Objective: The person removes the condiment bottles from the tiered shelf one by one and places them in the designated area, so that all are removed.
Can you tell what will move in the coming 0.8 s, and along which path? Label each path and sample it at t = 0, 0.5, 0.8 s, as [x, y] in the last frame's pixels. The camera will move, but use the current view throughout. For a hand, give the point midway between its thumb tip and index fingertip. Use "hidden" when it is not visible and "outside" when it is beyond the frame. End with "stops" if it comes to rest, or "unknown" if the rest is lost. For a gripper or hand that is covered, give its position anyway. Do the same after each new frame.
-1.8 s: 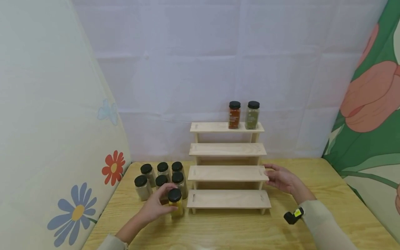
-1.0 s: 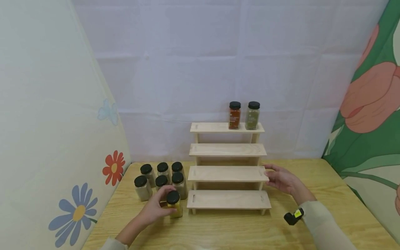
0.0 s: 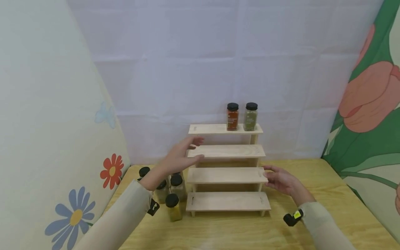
left hand: [192, 146] [203, 118] [207, 109]

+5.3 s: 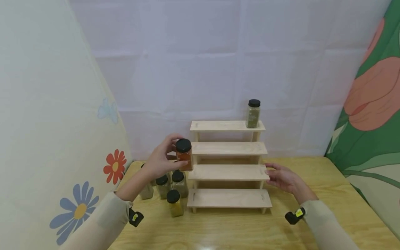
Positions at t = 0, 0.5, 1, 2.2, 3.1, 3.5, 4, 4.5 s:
red spice jar with black lid: [184, 155] [169, 170] [153, 181] [152, 198] [156, 202] stops
left hand: [174, 150] [158, 165] [144, 175] [143, 191] [147, 194] stops

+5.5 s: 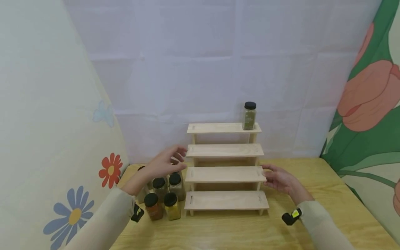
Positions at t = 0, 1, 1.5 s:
left hand: [175, 157] [202, 115] [216, 108]

